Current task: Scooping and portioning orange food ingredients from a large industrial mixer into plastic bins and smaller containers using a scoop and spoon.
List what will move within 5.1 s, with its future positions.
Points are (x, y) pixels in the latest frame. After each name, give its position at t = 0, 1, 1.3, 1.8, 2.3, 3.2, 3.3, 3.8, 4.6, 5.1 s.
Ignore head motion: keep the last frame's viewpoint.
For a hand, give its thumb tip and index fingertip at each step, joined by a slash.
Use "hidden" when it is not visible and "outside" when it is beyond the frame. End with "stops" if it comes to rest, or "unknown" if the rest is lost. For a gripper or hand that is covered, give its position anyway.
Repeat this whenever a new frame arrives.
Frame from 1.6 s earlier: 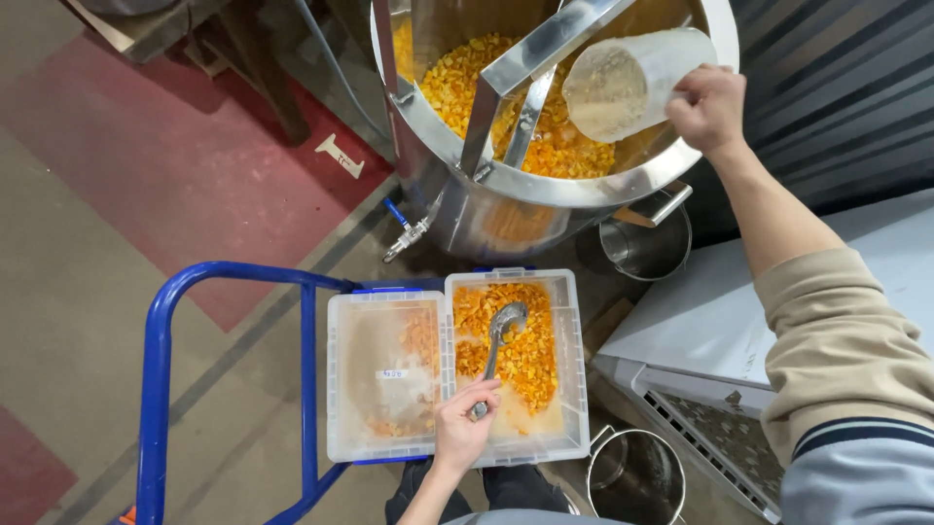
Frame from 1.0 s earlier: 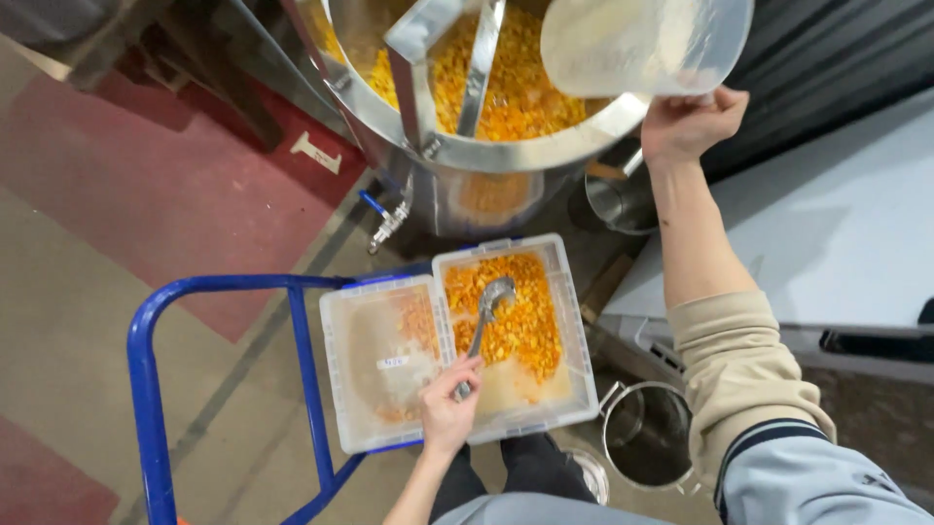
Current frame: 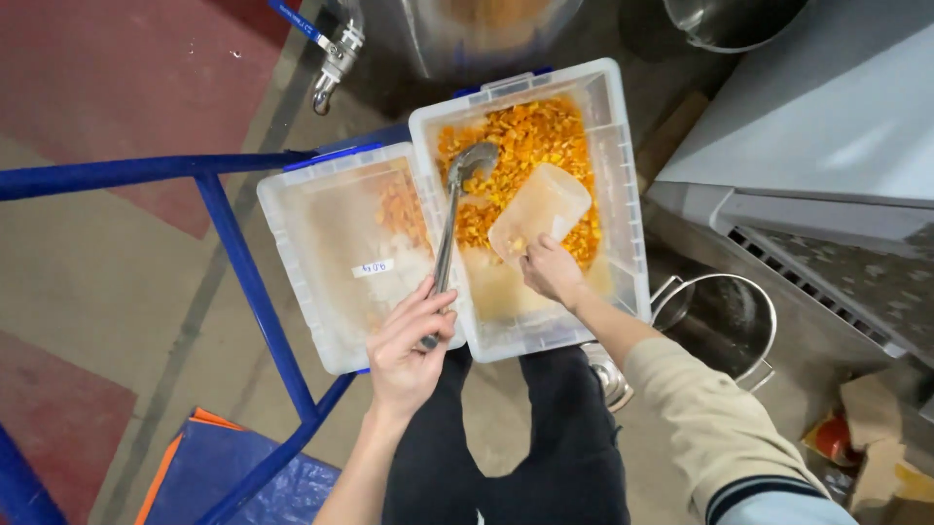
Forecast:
translucent plastic measuring jug: (540, 213) (514, 263) (512, 272) (516, 273) (550, 258) (706, 277) (730, 280) hidden outside outside
long-handled steel ladle: (450, 233) (453, 232) (454, 234) (467, 227) (477, 222) (487, 278) (477, 281) (471, 261) (441, 246) (462, 240)
left hand: (456, 312)/(454, 334) (446, 318)/(442, 337) (445, 315)/(443, 338) (457, 310)/(453, 326) (459, 303)/(455, 323) (465, 349)/(459, 370) (467, 342)/(462, 360) (467, 321)/(471, 339) (470, 333)/(474, 347) (491, 336)/(495, 343)
right hand: (524, 271)/(531, 266) (506, 306)/(515, 297) (502, 310)/(514, 300) (535, 290)/(547, 280) (602, 291)/(610, 294) (798, 383)/(778, 387) (830, 389)/(805, 393) unknown

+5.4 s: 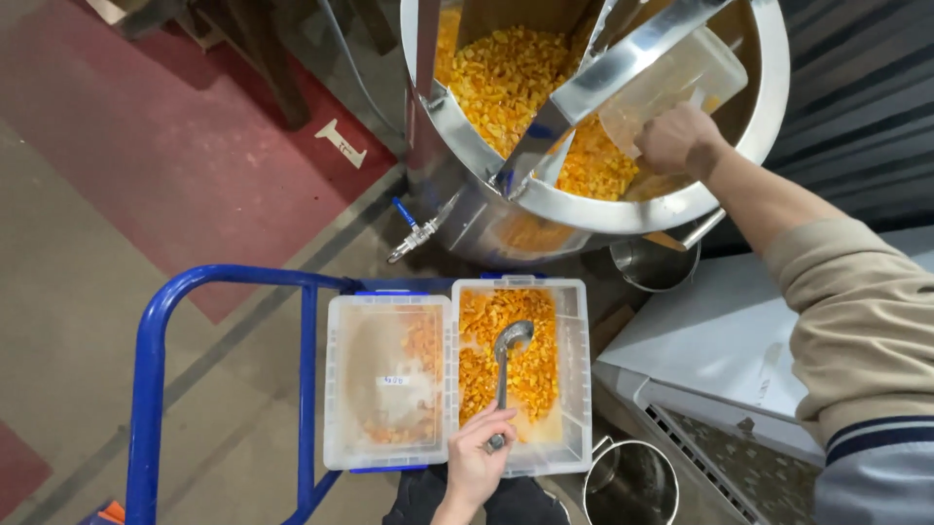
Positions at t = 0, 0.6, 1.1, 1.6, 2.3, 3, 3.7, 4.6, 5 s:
translucent plastic measuring jug: (674, 92) (687, 88) (720, 97) (834, 244) (533, 382) (519, 408) (500, 427) (587, 428) (614, 398)
long-handled steel ladle: (502, 376) (503, 388) (510, 390) (498, 377) (485, 367) (482, 374) (482, 368) (498, 388) (513, 385)
left hand: (510, 436)/(514, 440) (508, 446)/(514, 451) (512, 443)/(514, 454) (495, 428)/(499, 434) (477, 399)/(477, 396) (468, 410)/(468, 411) (463, 392)/(458, 380) (498, 427)/(496, 424) (503, 439)/(504, 436)
right hand: (634, 166)/(656, 156) (680, 128)/(692, 132) (779, 142)/(773, 159) (906, 292)/(868, 275) (529, 424)/(537, 420) (505, 433)/(514, 427) (518, 431)/(525, 434) (627, 477)/(620, 481) (644, 466)/(636, 472)

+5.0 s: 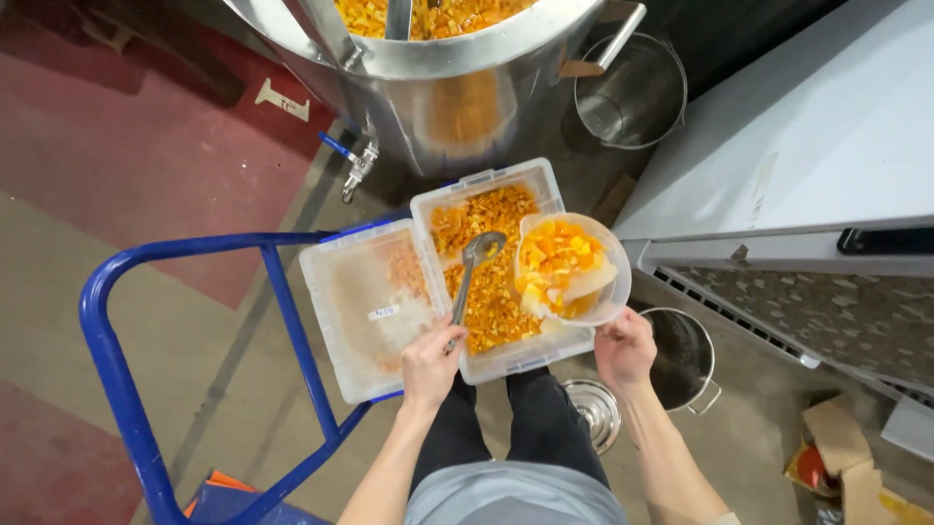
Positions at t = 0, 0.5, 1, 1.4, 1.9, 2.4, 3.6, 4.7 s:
translucent plastic measuring jug: (572, 268) (621, 248) outside outside outside outside outside outside
long-handled steel ladle: (464, 284) (452, 295) (444, 282) (441, 281) (445, 281) (448, 281) (446, 287) (463, 275)
left hand: (467, 338)/(466, 336) (459, 326)/(458, 324) (450, 318)/(452, 315) (454, 321)/(455, 316) (461, 325)/(464, 318) (469, 326)/(472, 319) (468, 333)/(469, 328) (466, 323)/(466, 321)
right hand: (616, 328)/(609, 336) (703, 331)/(682, 341) outside outside outside outside (550, 24)/outside outside

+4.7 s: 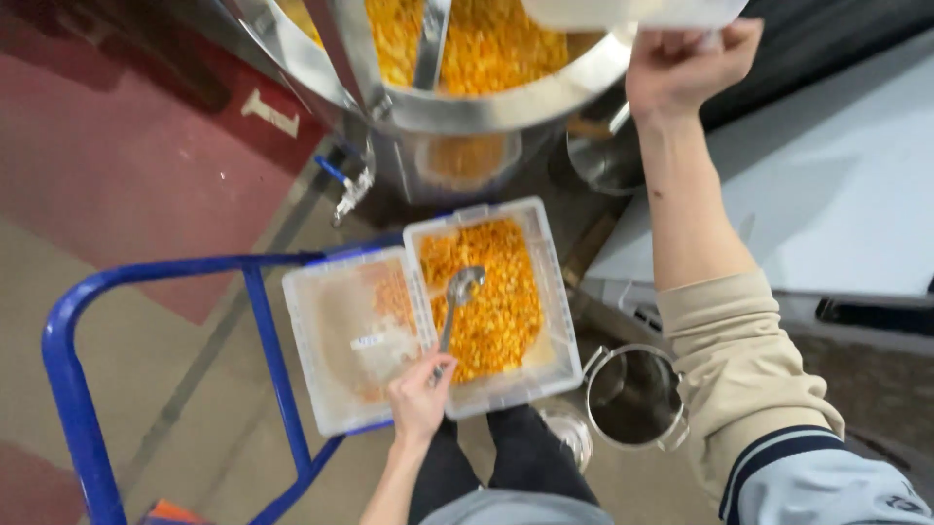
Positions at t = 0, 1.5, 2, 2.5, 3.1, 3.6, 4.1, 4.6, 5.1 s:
translucent plastic measuring jug: (635, 12) (474, 255) (451, 250) (462, 278) (535, 303) (581, 297) (685, 265) outside (535, 16)
long-handled steel ladle: (450, 316) (444, 359) (451, 370) (452, 355) (458, 367) (448, 371) stops
left hand: (450, 366)/(450, 364) (452, 396)/(451, 401) (456, 436)/(462, 429) (458, 403)/(456, 414) (465, 427)/(468, 428) (454, 400)/(448, 401) (445, 406)/(439, 405) (441, 404)/(435, 402) (449, 409)/(445, 401)
right hand: (723, 22)/(707, 56) (449, 254)/(458, 270) (435, 266)/(449, 272) (491, 282)/(495, 290) (582, 341)/(579, 348) (642, 350)/(630, 359) (805, 360)/(758, 322) outside outside

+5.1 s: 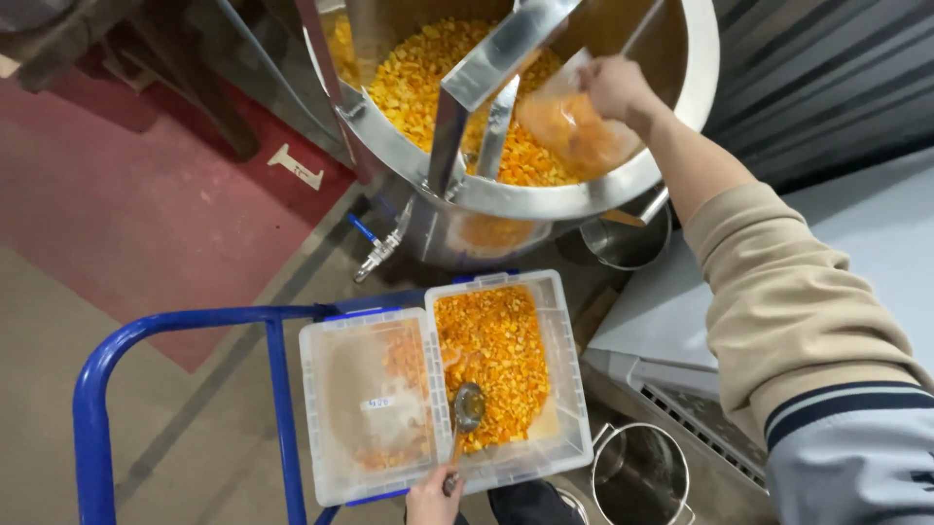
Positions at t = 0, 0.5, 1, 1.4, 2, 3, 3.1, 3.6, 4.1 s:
translucent plastic measuring jug: (578, 120) (587, 79) (600, 93) (592, 96) (654, 73) (539, 385) (534, 372) (534, 395) (531, 399)
long-handled steel ladle: (458, 436) (462, 408) (472, 382) (465, 395) (476, 384) (475, 392) (474, 397) (459, 405) (466, 405)
left hand: (460, 481)/(456, 472) (488, 443)/(486, 434) (495, 427)/(495, 419) (491, 427)/(492, 422) (489, 412)/(491, 408) (475, 427)/(474, 431) (477, 431)/(476, 436) (470, 442)/(468, 445) (477, 442)/(475, 448)
right hand: (589, 66)/(582, 88) (556, 145)/(583, 146) (582, 164)/(598, 144) (597, 167)/(610, 144) (730, 103)/(722, 115) (544, 414)/(552, 408) (536, 410)/(543, 404) (557, 421)/(556, 410) (546, 411)/(552, 400)

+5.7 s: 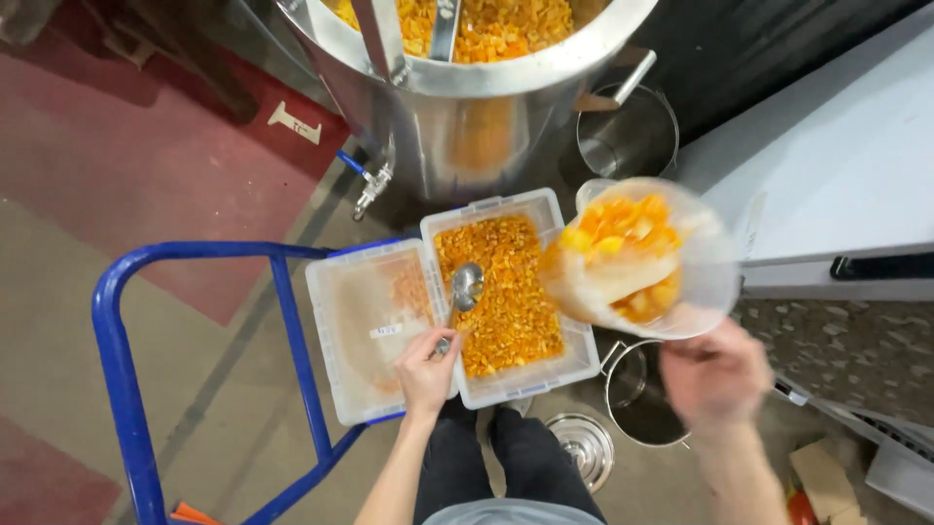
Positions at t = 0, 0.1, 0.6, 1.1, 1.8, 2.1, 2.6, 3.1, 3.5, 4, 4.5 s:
translucent plastic measuring jug: (639, 258) (689, 172) outside (559, 18) outside outside outside (572, 171) (552, 278) (504, 250) (480, 307)
long-handled steel ladle: (452, 311) (451, 307) (452, 293) (442, 288) (452, 294) (457, 295) (458, 291) (464, 297) (454, 287) stops
left hand: (457, 336)/(456, 342) (458, 333)/(458, 334) (462, 325)/(462, 325) (463, 324)/(463, 322) (474, 332)/(473, 332) (479, 334)/(479, 334) (475, 330)/(476, 330) (470, 328)/(469, 330) (468, 328)/(468, 327) (459, 347)/(458, 354) (454, 346)/(456, 353)
right hand: (709, 343)/(709, 362) (793, 271)/(806, 276) outside outside (568, 44)/(585, 35) (579, 5)/outside outside unknown

